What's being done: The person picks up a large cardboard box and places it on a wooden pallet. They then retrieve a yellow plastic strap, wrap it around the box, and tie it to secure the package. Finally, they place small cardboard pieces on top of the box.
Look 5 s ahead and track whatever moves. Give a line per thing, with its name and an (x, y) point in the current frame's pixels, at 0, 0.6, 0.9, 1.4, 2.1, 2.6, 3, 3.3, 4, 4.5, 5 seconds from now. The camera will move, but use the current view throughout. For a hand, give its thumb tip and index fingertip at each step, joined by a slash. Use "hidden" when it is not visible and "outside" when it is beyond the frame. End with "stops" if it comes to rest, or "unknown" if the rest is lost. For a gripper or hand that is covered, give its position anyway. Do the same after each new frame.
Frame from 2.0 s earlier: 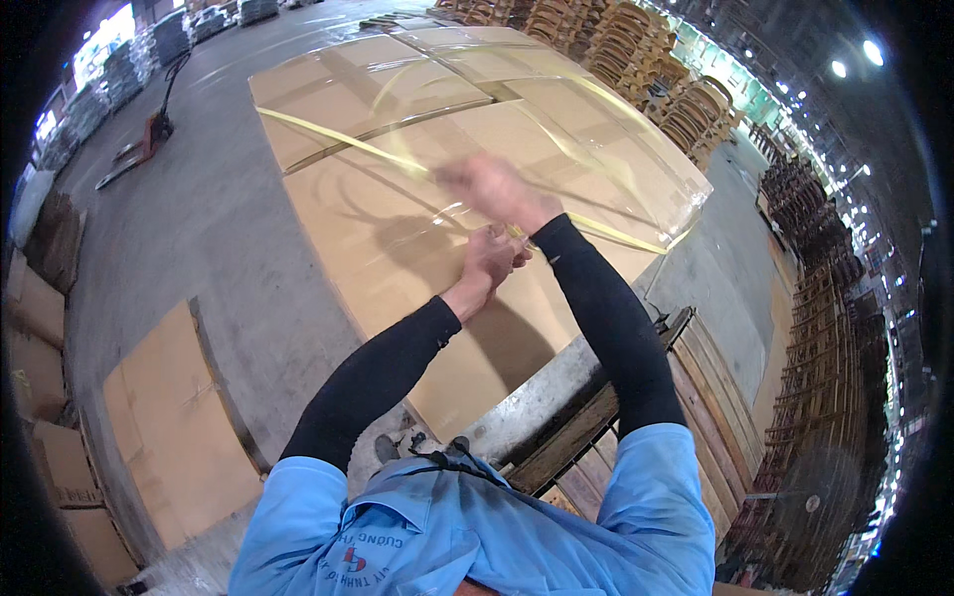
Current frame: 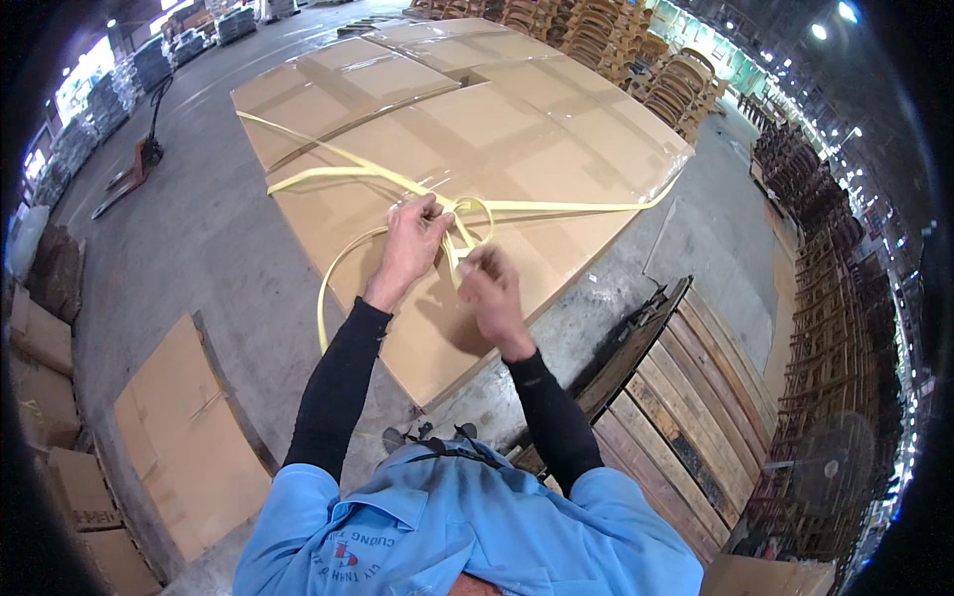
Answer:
yellow plastic strap: (455, 231) (459, 261) (451, 272) (444, 297) (428, 342) (421, 382) (426, 387) (434, 341) (404, 440) (386, 453) (373, 471)
left hand: (446, 215)/(434, 216) (443, 284)/(430, 267) (420, 256)/(411, 225) (341, 256)/(323, 240) (463, 340)/(465, 330) (428, 341)/(433, 333) (425, 335)/(420, 329) (429, 285)/(434, 283) (407, 385)/(404, 377) (380, 404)/(381, 361) (361, 404)/(350, 383)
right hand: (491, 242)/(488, 250) (515, 363)/(506, 369) (526, 369)/(516, 380) (510, 445)/(499, 450) (499, 436)/(478, 460) (470, 473)/(459, 493) (463, 484)/(454, 485) (492, 437)/(489, 431) (412, 546)/(415, 549) (398, 561)/(400, 562) (404, 570)/(403, 572)

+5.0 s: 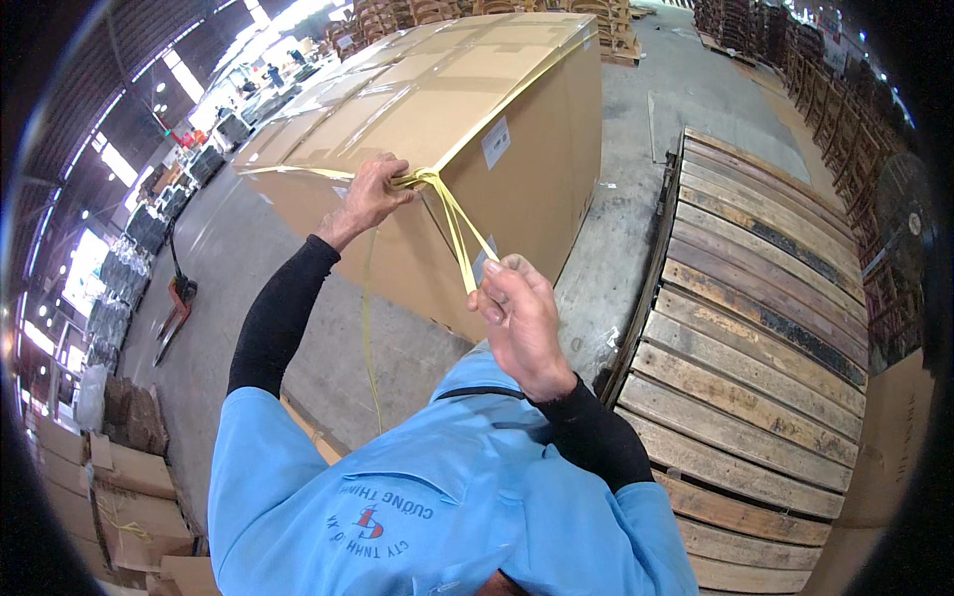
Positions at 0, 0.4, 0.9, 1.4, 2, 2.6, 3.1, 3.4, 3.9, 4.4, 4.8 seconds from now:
yellow plastic strap: (425, 176) (427, 196) (437, 234) (437, 242) (426, 248) (426, 254) (412, 257) stops
left hand: (414, 197)/(399, 179) (422, 206)/(404, 189) (423, 236)/(419, 219) (429, 278)/(407, 247) (405, 286)/(417, 300) (444, 337)/(447, 341) (351, 259)/(339, 257) (359, 240)/(348, 229) (301, 248)/(294, 239) (276, 191)/(284, 196) (276, 192)/(281, 202)
right hand: (492, 263)/(497, 281) (492, 291)/(496, 308) (498, 326)/(506, 342) (482, 357)/(491, 370) (482, 341)/(496, 357) (478, 361)/(499, 374) (647, 290)/(647, 276) (730, 368)/(733, 365) (625, 159)/(645, 155) (508, 122)/(531, 135) (520, 118)/(549, 135)

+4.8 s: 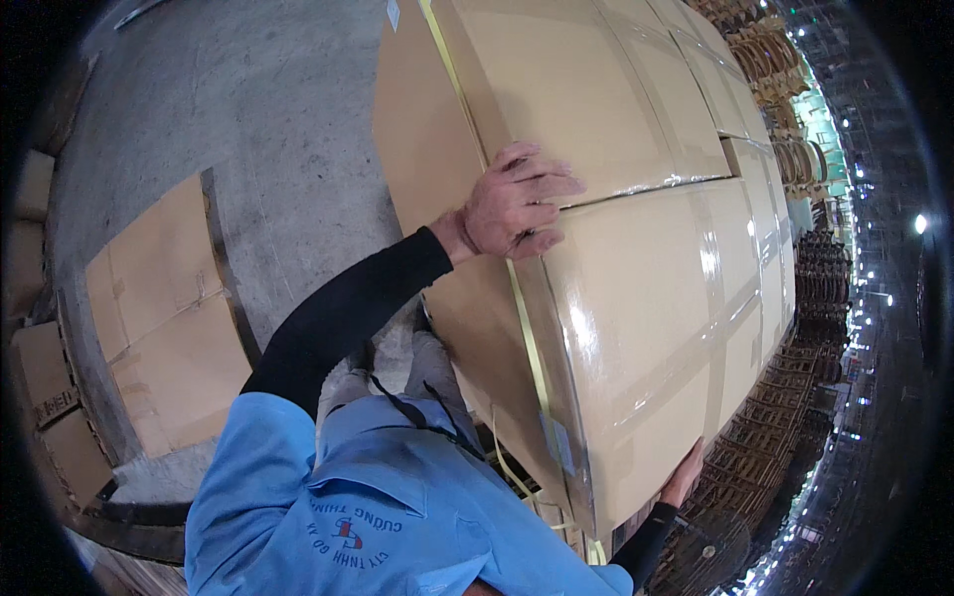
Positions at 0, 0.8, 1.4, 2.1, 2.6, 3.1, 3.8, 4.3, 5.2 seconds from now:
left hand: (557, 232)/(533, 222) (502, 168)/(481, 145) (295, 270)/(290, 265) (229, 201)/(225, 206) (125, 179)/(129, 188) (122, 144)/(120, 162) (75, 189)/(77, 204) (64, 208)/(72, 214) (46, 345)/(55, 351)
right hand: (703, 441)/(692, 437) (711, 429)/(696, 427) (714, 431)/(722, 448) outside (314, 107)/(330, 113) (200, 12)/(205, 13) (115, 88)/(119, 89) (45, 171)/(48, 171) (31, 311)/(33, 306)

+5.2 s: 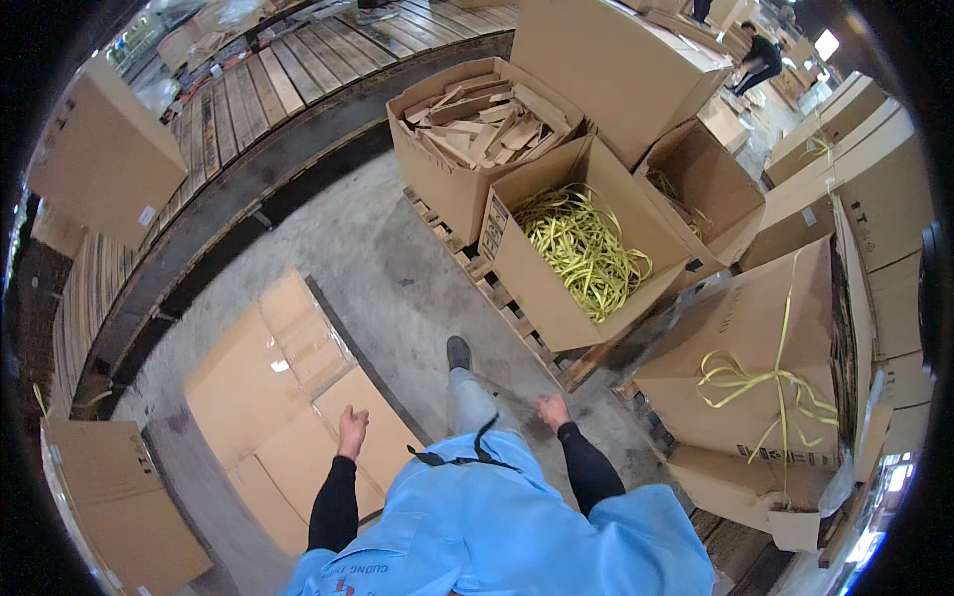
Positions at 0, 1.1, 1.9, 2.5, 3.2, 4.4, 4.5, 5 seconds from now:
stack of cardboard corner protectors: (540, 146) (536, 139) (523, 126) (442, 37) (412, 22) (330, 343) (323, 405) outside
left hand: (364, 413)/(350, 406) (244, 246)/(233, 255) (324, 148)/(320, 158) (449, 34)/(448, 51) (414, 32)/(418, 44) (365, 320)/(347, 364) (363, 370)/(351, 417) (365, 591)/outside
right hand: (532, 401)/(536, 406) (515, 168)/(524, 175) (525, 153)/(523, 156) (458, 79)/(452, 83) (484, 62)/(485, 85) (322, 349)/(313, 366) (322, 406)/(312, 426) outside

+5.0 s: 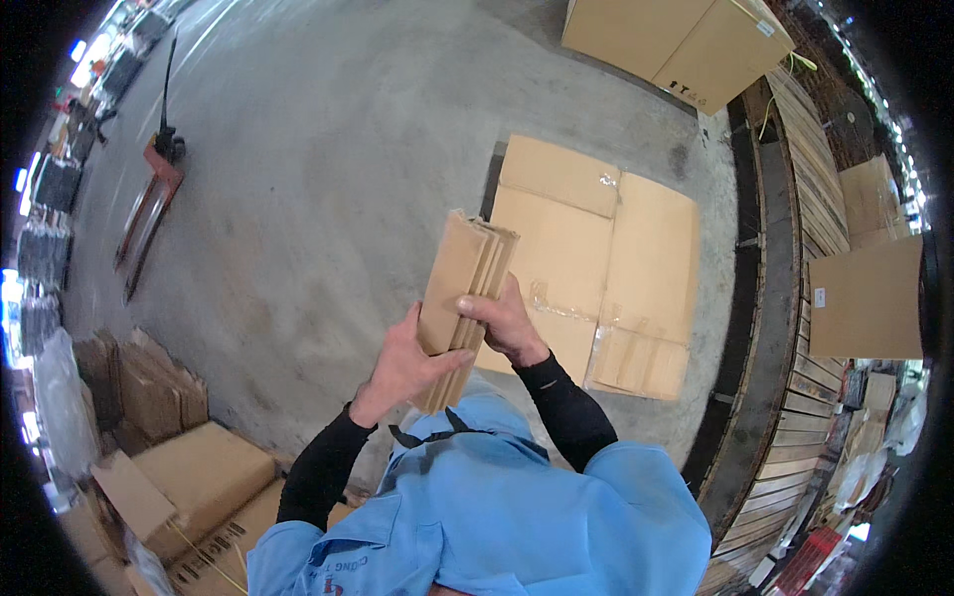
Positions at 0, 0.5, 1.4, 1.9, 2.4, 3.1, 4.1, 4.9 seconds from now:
yellow plastic strap: (768, 30) (768, 30) (768, 30) (768, 30) (768, 30) outside outside outside
stack of cardboard corner protectors: (464, 308) (419, 89) outside outside outside stops
left hand: (466, 355)/(442, 304) (422, 115)/(414, 101) outside outside outside outside outside outside
right hand: (460, 305)/(454, 268) (405, 71)/(422, 59) outside outside outside outside outside outside

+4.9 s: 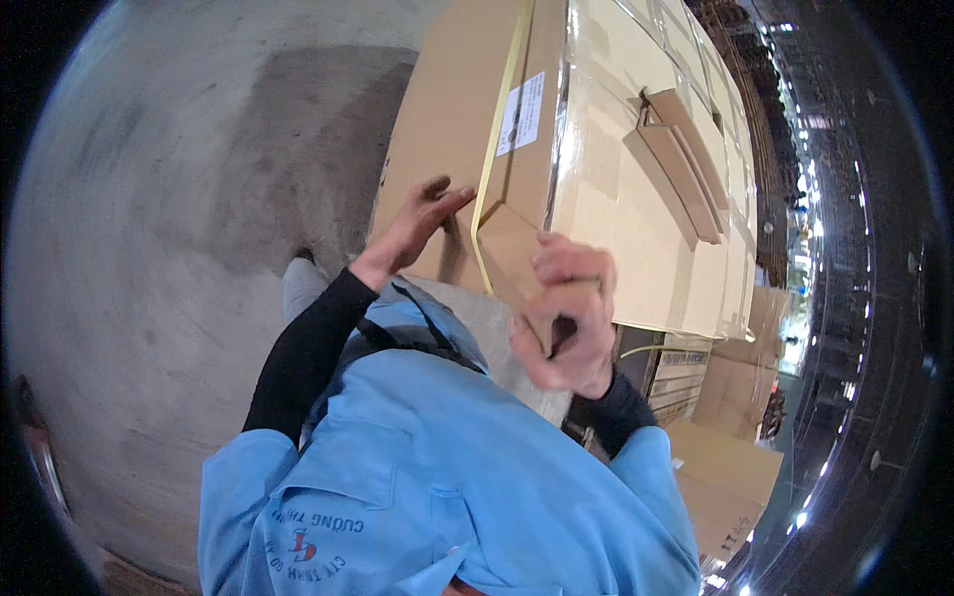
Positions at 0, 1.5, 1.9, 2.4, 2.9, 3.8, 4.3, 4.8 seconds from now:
yellow plastic strap: (477, 223) (477, 223) (477, 223) (477, 223) (477, 223) (477, 223) outside outside
stack of cardboard corner protectors: (681, 164) (676, 115) (640, 18) outside outside outside stops
cardboard corner protector: (522, 268) (604, 229) stops
left hand: (470, 183)/(458, 185) (321, 258)/(304, 260) (255, 146)/(242, 143) (180, 180)/(178, 188) (247, 50)/(248, 61) outside outside outside
right hand: (525, 305)/(537, 291) (673, 152)/(687, 141) (630, 56)/(640, 34) outside outside outside outside outside

